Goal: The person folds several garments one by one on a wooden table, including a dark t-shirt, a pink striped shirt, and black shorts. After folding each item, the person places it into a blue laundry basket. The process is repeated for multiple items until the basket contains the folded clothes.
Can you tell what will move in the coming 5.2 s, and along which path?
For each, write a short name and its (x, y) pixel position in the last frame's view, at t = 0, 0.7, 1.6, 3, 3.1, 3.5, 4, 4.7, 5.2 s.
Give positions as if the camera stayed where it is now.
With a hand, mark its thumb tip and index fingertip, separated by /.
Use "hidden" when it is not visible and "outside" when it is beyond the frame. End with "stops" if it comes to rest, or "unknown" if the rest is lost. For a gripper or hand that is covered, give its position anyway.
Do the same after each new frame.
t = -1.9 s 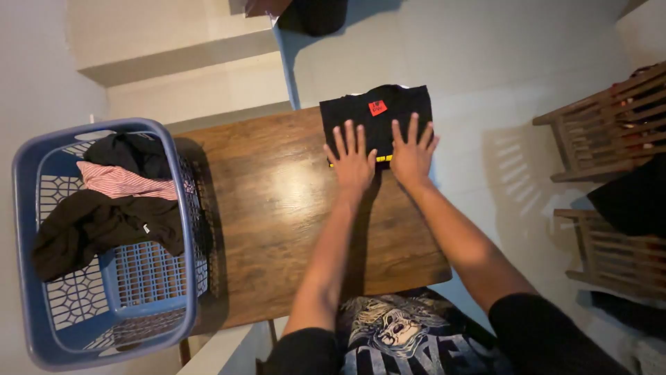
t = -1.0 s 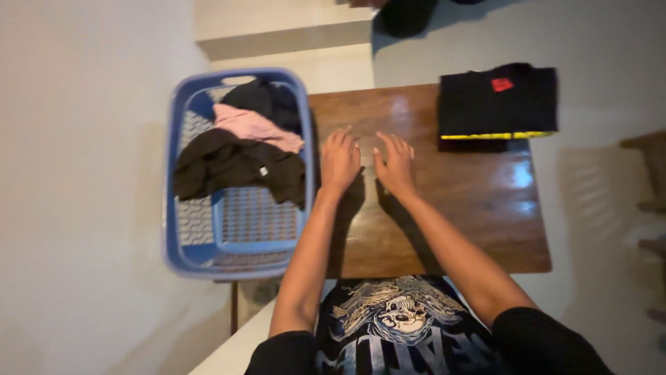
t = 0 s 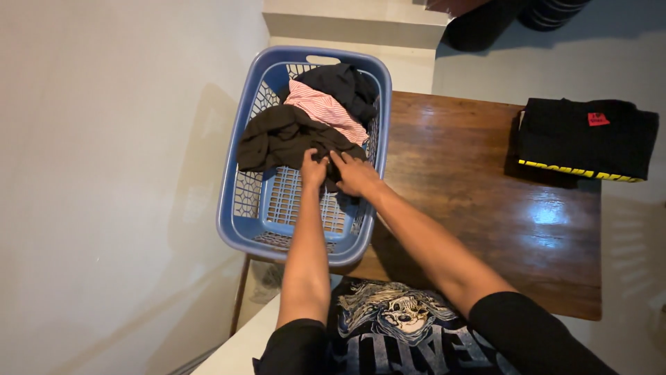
dark brown printed t-shirt: (298, 142) (336, 150) (478, 150) (520, 170) (522, 172) (573, 174) (529, 168) (452, 193) (463, 194)
left hand: (327, 156)/(316, 149) (318, 119)/(313, 124) (534, 164)/(509, 120) (487, 150)/(512, 134) (473, 152)/(496, 133) (492, 133)/(504, 116) (446, 112)/(452, 96) (395, 227)/(390, 223) (418, 212)/(423, 193)
right hand: (338, 186)/(332, 152) (367, 144)/(354, 115) (529, 125)/(526, 114) (547, 179)/(546, 173) (555, 180)/(551, 169) (649, 146)/outside (551, 201)/(571, 182) (484, 264)/(485, 254) (487, 214)/(485, 206)

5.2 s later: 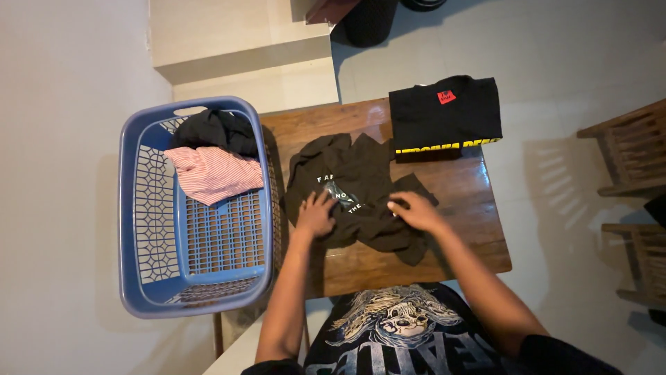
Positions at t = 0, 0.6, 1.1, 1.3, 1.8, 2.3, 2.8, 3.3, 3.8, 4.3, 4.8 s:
dark brown printed t-shirt: (356, 196) (359, 201) (363, 208) (362, 213) (366, 208) (374, 210) (375, 210) (373, 203) (372, 209) stops
left hand: (332, 220)/(336, 201) (340, 241)/(345, 229) (342, 240)/(329, 211) (340, 250)/(329, 226) (332, 237)/(330, 242) (340, 187)/(336, 172) (314, 141)/(312, 135) (308, 136)/(295, 126) (332, 206)/(318, 198) (315, 201)/(310, 197) (372, 210)/(372, 185)
right hand: (388, 206)/(389, 197) (435, 193)/(440, 197) (387, 200)/(404, 171) (401, 190)/(407, 182) (423, 167)/(429, 162) (419, 174)/(421, 168) (442, 165)/(441, 160) (449, 147)/(451, 141) (431, 192)/(427, 182) (438, 204)/(438, 184) (420, 192)/(412, 182)

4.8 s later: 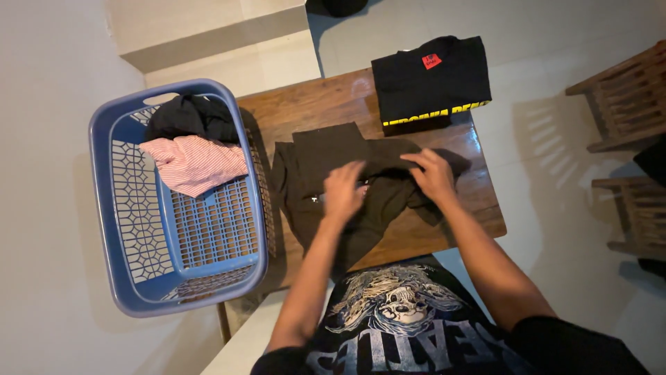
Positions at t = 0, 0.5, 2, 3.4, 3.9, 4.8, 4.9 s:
dark brown printed t-shirt: (364, 190) (364, 188) (381, 191) (385, 200) (388, 199) (390, 206) (389, 207)
left hand: (364, 189)/(362, 164) (392, 174)/(386, 168) (373, 223)/(363, 186) (378, 241)/(363, 211) (369, 253)/(352, 219) (320, 177)/(316, 176) (317, 176)/(312, 175)
right hand: (412, 167)/(403, 157) (454, 142)/(457, 128) (423, 192)/(429, 165) (486, 148)/(487, 150) (485, 164)/(489, 162) (437, 147)/(441, 140) (450, 154)/(448, 140)

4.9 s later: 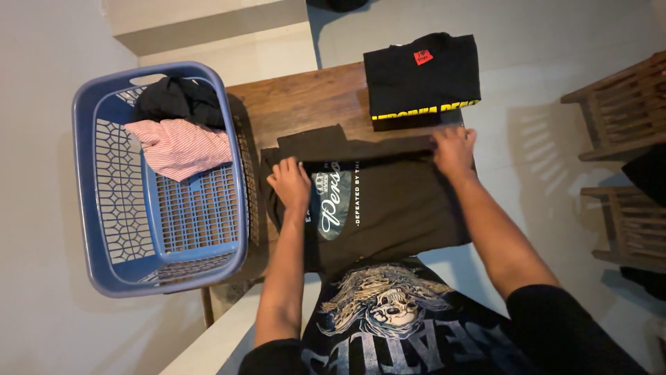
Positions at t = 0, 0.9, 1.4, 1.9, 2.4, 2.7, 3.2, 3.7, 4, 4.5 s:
left hand: (300, 165)/(296, 164) (309, 176)/(305, 171) (308, 197)/(308, 192) (290, 188)/(285, 190) (297, 193)/(290, 195) (294, 196)/(293, 198) (332, 222)/(330, 220) (355, 233)/(349, 209) (347, 230)/(346, 211) (353, 254)/(346, 229)
right hand: (436, 150)/(435, 136) (471, 148)/(476, 146) (467, 185)/(473, 175) (461, 181)/(461, 176) (389, 176)/(388, 169) (357, 178)/(359, 170) (364, 208)/(358, 199) (362, 244)/(360, 212) (370, 246)/(358, 238) (366, 191)/(366, 187)

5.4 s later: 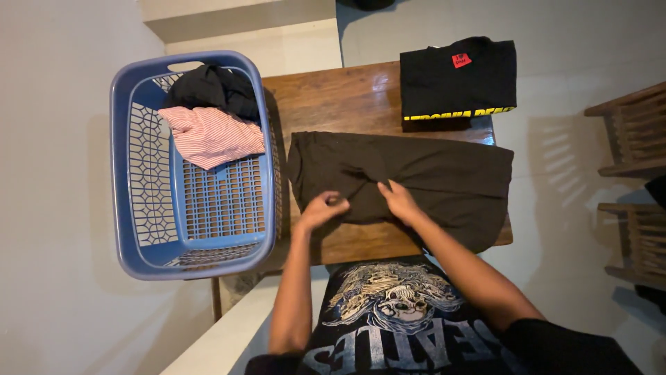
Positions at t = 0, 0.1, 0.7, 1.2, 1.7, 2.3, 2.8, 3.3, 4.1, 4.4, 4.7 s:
left hand: (350, 204)/(336, 195) (347, 221)/(336, 203) (315, 180)/(314, 180) (316, 170)/(309, 176) (316, 168)/(308, 172) (367, 196)/(368, 172) (372, 190)/(365, 173) (374, 142)/(390, 131) (339, 197)/(343, 186) (342, 162)/(331, 153) (338, 161)/(334, 157)
right hand: (377, 182)/(378, 179) (379, 176)/(379, 174) (392, 178)/(395, 171) (401, 172)/(407, 165) (402, 176)/(412, 165) (410, 159)/(413, 158) (404, 144)/(410, 140) (401, 149)/(395, 141) (378, 196)/(379, 188) (393, 180)/(405, 165) (403, 177)/(409, 174)

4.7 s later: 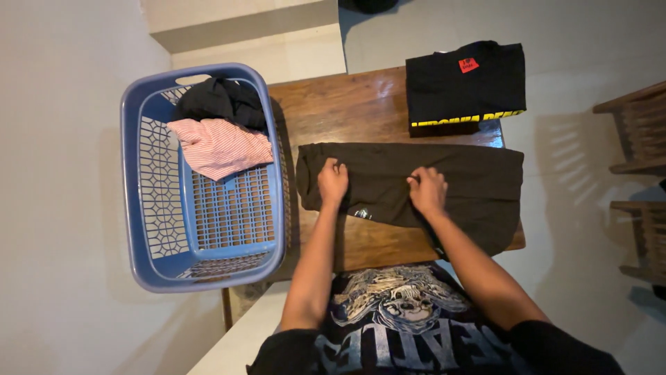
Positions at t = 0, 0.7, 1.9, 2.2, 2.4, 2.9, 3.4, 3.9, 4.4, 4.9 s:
dark brown printed t-shirt: (410, 187) (407, 186) (399, 182) (398, 177) (395, 177) (389, 179) (392, 177) (391, 176) (397, 182) (403, 185)
left hand: (343, 166)/(338, 162) (312, 186)/(309, 183) (375, 199)/(366, 167) (389, 196)/(391, 162) (408, 197)/(408, 184) (404, 176)/(402, 174) (389, 162)/(384, 162) (416, 190)/(411, 184) (416, 213)/(412, 207) (341, 177)/(334, 162)
right hand: (409, 180)/(414, 177) (399, 188)/(408, 173) (428, 186)/(429, 181) (427, 187)/(429, 183) (422, 199)/(425, 199) (485, 184)/(486, 179) (490, 148)/(497, 143) (486, 172)/(492, 165) (502, 196)/(504, 192) (417, 178)/(415, 166)

